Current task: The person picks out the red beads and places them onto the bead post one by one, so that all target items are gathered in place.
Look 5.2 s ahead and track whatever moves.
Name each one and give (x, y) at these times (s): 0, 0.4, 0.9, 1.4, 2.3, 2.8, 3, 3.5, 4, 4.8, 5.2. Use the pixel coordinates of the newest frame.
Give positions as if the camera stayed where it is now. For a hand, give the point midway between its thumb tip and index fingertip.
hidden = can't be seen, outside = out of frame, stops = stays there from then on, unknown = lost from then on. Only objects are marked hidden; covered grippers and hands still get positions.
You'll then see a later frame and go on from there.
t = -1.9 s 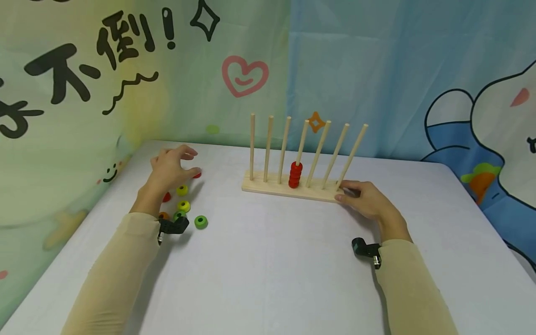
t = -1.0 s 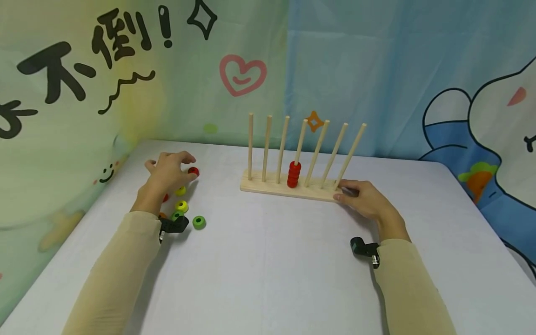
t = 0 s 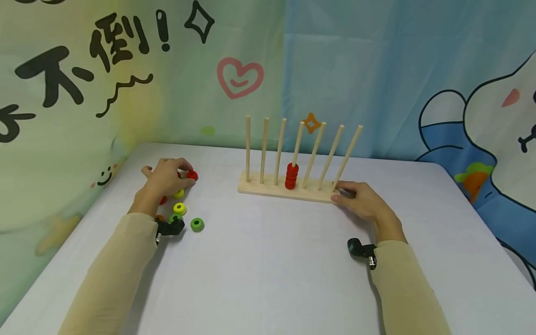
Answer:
red wooden bead: (192, 176) (191, 171) (190, 167) (194, 170) (210, 166) (228, 166) (232, 165) (245, 167) (263, 163) (286, 149) (296, 141)
left hand: (201, 177) (201, 172) (202, 168) (206, 170) (222, 168) (240, 168) (244, 167) (257, 169) (273, 165) (293, 152) (303, 144)

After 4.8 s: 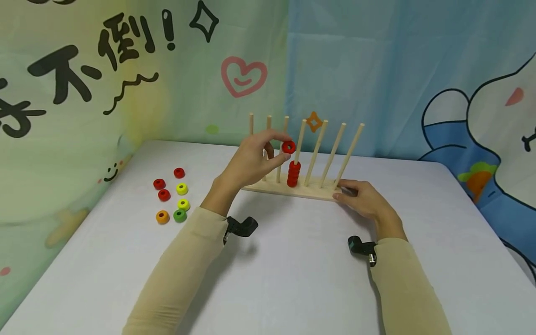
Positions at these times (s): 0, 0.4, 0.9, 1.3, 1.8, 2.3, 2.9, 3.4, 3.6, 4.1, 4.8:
red wooden bead: (288, 147) (298, 139) (299, 125) (303, 118) (296, 159) stops
left hand: (296, 150) (306, 142) (309, 127) (312, 119) (311, 120) (289, 120) (265, 133) (241, 144) (232, 147) (212, 152) (196, 163)

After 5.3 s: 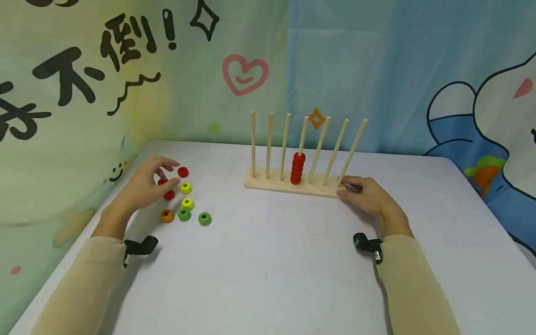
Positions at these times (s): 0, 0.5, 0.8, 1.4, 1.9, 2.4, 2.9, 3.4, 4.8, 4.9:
red wooden bead: (169, 195) (169, 195) (169, 195) (168, 194) (171, 191) (179, 177) (193, 172) (205, 169) (266, 163) (270, 159)
left hand: (189, 174) (183, 185) (181, 190) (179, 196) (182, 193) (192, 180) (206, 174) (217, 173) (276, 165) (279, 162)

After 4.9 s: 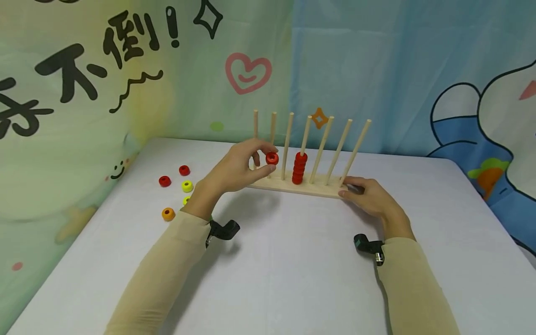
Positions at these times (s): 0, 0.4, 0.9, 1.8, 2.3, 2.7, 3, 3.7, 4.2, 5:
red wooden bead: (272, 158) (284, 147) (298, 130) (308, 116) (302, 150) stops
left hand: (281, 161) (293, 151) (309, 133) (321, 117) (312, 116) (299, 133) (290, 137) (272, 144) (260, 150) (234, 158)

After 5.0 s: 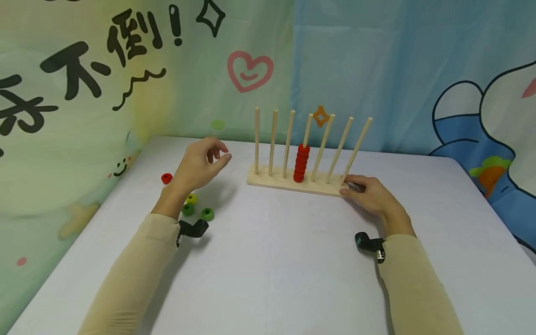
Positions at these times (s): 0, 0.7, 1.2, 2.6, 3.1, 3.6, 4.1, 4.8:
red wooden bead: (167, 179) (167, 179) (167, 179) (168, 179) (167, 178) (169, 166) (178, 165) (195, 162)
left hand: (236, 156) (208, 162) (192, 166) (183, 181) (181, 178) (182, 169) (193, 168) (210, 164)

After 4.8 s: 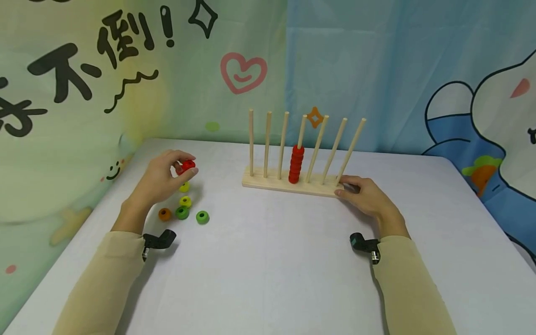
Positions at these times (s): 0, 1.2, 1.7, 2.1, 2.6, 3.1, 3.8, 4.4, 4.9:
red wooden bead: (188, 165) (219, 162) (234, 162) (246, 160) (260, 157) (277, 145) (299, 126) (304, 113) (300, 142)
left hand: (204, 166) (233, 164) (247, 164) (259, 163) (270, 158) (287, 149) (307, 129) (311, 115) (313, 115)

